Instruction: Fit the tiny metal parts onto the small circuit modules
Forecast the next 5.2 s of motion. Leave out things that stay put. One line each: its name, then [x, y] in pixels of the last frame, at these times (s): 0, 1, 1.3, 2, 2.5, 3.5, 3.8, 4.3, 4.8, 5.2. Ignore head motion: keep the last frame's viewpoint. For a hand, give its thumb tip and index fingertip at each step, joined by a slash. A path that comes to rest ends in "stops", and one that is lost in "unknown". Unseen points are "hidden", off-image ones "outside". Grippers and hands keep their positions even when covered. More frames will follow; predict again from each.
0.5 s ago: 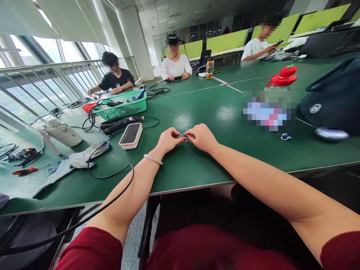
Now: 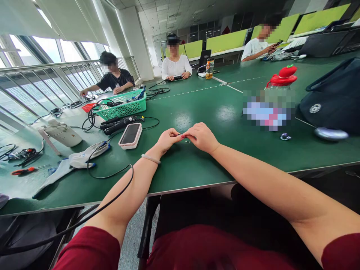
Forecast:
left hand: [185, 136]/[178, 137] [187, 140]/[179, 137] [185, 137]/[178, 135] [185, 142]/[181, 137] [186, 143]/[180, 138] [186, 140]/[181, 136] [186, 138]/[185, 134] [165, 136]/[167, 131] [151, 137]/[154, 135] [155, 132]/[156, 129]
right hand: [185, 135]/[183, 137] [185, 135]/[183, 138] [187, 137]/[186, 134] [189, 140]/[190, 143] [190, 134]/[190, 136] [186, 137]/[185, 136] [183, 139]/[186, 139] [185, 139]/[186, 139] [187, 138]/[185, 137] [188, 139]/[186, 140]

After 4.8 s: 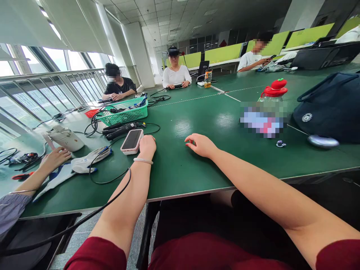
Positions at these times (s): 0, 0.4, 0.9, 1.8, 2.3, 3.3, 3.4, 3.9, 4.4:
left hand: [153, 142]/[156, 141] [156, 138]/[157, 135] [184, 139]/[187, 135] [184, 144]/[188, 137] [188, 146]/[189, 137] [178, 142]/[179, 138] [178, 142]/[179, 138] [181, 143]/[182, 138] [186, 148]/[184, 143]
right hand: [187, 145]/[186, 143] [188, 146]/[186, 146] [188, 149]/[186, 144] [188, 144]/[187, 139] [189, 142]/[189, 134] [192, 146]/[193, 147] [193, 146]/[193, 147] [193, 145]/[194, 147] [187, 144]/[187, 145]

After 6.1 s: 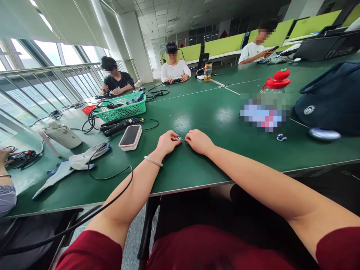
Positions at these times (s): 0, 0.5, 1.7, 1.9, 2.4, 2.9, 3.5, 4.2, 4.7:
left hand: [181, 142]/[177, 138] [186, 143]/[181, 139] [186, 141]/[179, 138] [186, 139]/[179, 137] [184, 138]/[178, 136] [185, 140]/[179, 138] [187, 145]/[181, 140] [186, 140]/[182, 137] [159, 135]/[162, 130]

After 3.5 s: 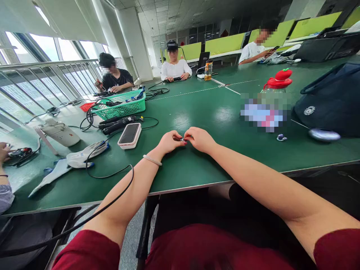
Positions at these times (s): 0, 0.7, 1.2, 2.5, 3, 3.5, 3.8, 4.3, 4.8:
left hand: [187, 144]/[180, 139] [185, 139]/[181, 136] [159, 133]/[161, 129] [170, 132]/[174, 129] [181, 131]/[185, 131] [178, 136]/[183, 130] [180, 137]/[183, 130] [186, 138]/[186, 131] [186, 139]/[188, 131]
right hand: [186, 137]/[185, 140] [184, 139]/[186, 138] [187, 136]/[187, 138] [184, 144]/[185, 140] [186, 142]/[186, 142] [190, 135]/[185, 137] [190, 137]/[185, 134] [187, 134]/[187, 126] [187, 135]/[185, 126]

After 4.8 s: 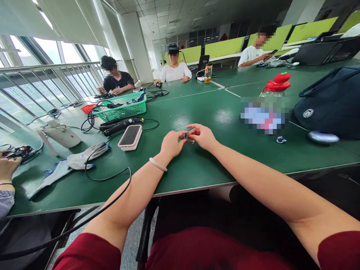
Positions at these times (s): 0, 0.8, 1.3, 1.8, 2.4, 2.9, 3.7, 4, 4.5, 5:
small blue circuit module: [185, 137] [185, 137] [178, 137] [183, 138] [179, 137] [181, 138] [182, 140] stops
left hand: [187, 140]/[188, 133] [185, 141]/[188, 132] [181, 139]/[184, 132] [184, 140]/[187, 137] [180, 139]/[183, 136] [182, 140]/[184, 138] stops
right hand: [188, 137]/[186, 128] [189, 137]/[184, 128] [190, 137]/[183, 129] [192, 140]/[188, 141] [190, 143]/[191, 146] [191, 144]/[191, 145] [191, 143]/[192, 144] [190, 142]/[191, 144] [186, 140]/[186, 141] [191, 140]/[190, 141]

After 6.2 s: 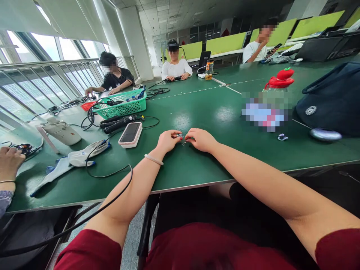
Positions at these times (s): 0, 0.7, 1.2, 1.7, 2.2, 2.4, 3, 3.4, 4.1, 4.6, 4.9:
right hand: [187, 140]/[185, 141] [191, 139]/[191, 142] [193, 140]/[190, 140] [191, 134]/[191, 137] [188, 136]/[186, 138] [191, 134]/[190, 137] [190, 145]/[189, 146] [187, 135]/[188, 136] [190, 132]/[188, 133] [192, 137]/[192, 139] [188, 135]/[188, 137]

